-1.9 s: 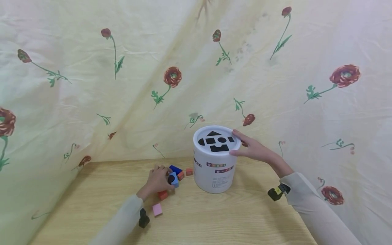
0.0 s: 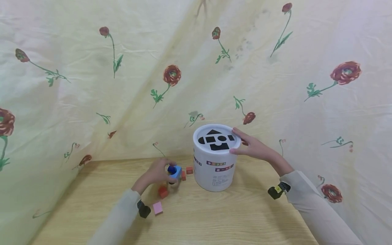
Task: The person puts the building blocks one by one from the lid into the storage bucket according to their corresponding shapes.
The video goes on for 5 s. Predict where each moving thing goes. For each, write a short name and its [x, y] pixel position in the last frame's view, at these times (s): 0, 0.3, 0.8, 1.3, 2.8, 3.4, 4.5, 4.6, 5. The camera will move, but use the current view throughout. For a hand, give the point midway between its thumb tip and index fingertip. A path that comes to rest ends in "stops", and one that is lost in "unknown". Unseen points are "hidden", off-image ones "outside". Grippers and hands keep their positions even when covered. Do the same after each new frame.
light blue arch block: [176, 173] [179, 163] [188, 147] [208, 136] hidden hidden hidden hidden hidden
left hand: [184, 173] [185, 164] [195, 147] [216, 136] [225, 145] [223, 144] [188, 144] [187, 147] [185, 159]

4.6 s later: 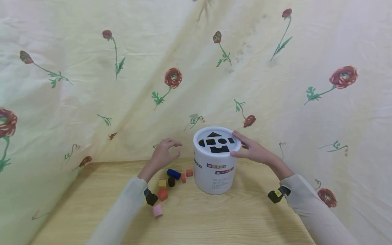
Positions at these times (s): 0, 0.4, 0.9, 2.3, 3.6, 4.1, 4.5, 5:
dark blue cylinder block: [173, 174] [173, 174] [175, 174] [175, 177] [176, 166] [178, 159] [184, 144] [201, 129]
left hand: [187, 149] [185, 161] [185, 172] [183, 179] [183, 167] [187, 157] [193, 142] [209, 128]

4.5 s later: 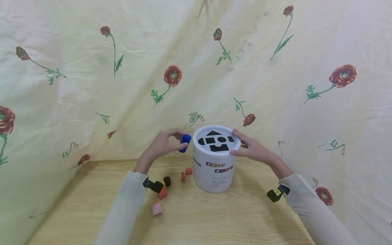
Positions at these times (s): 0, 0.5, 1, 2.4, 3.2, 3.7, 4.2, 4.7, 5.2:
dark blue cylinder block: [184, 143] [201, 128] [216, 128] [222, 133] [222, 133] [222, 133] [223, 135] hidden hidden
left hand: [193, 141] [209, 127] [223, 124] [229, 130] [228, 130] [229, 131] [229, 132] [228, 131] [226, 127]

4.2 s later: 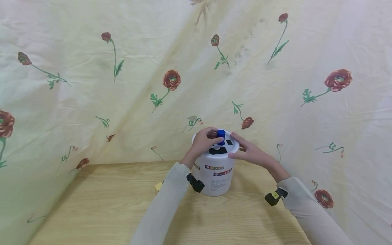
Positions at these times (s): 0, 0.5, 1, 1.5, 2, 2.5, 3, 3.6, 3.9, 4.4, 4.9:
left hand: [227, 135] [226, 134] [224, 130] [212, 133] [195, 142] [191, 164] [190, 177] [190, 181] [190, 182] [188, 183] [188, 177]

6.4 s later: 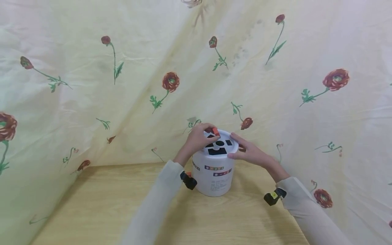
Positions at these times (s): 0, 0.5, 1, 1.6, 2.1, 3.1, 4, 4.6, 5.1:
small orange rectangular block: [216, 131] [225, 134] [227, 136] [228, 137] [228, 138] hidden hidden hidden hidden
left hand: [224, 133] [234, 136] [236, 137] [237, 139] [237, 139] [234, 133] [198, 147] [196, 169] [197, 175]

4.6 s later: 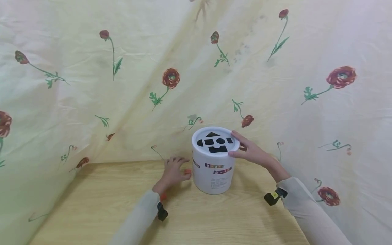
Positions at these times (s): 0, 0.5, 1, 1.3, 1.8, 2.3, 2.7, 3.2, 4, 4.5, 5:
small orange rectangular block: [187, 172] [188, 173] [187, 173] [186, 175] [184, 178] [183, 178] [184, 178] [185, 172] [189, 147] [206, 137] [220, 135]
left hand: [196, 167] [197, 174] [196, 176] [193, 177] [190, 179] [189, 181] [191, 181] [192, 175] [196, 150] [213, 140] [228, 135]

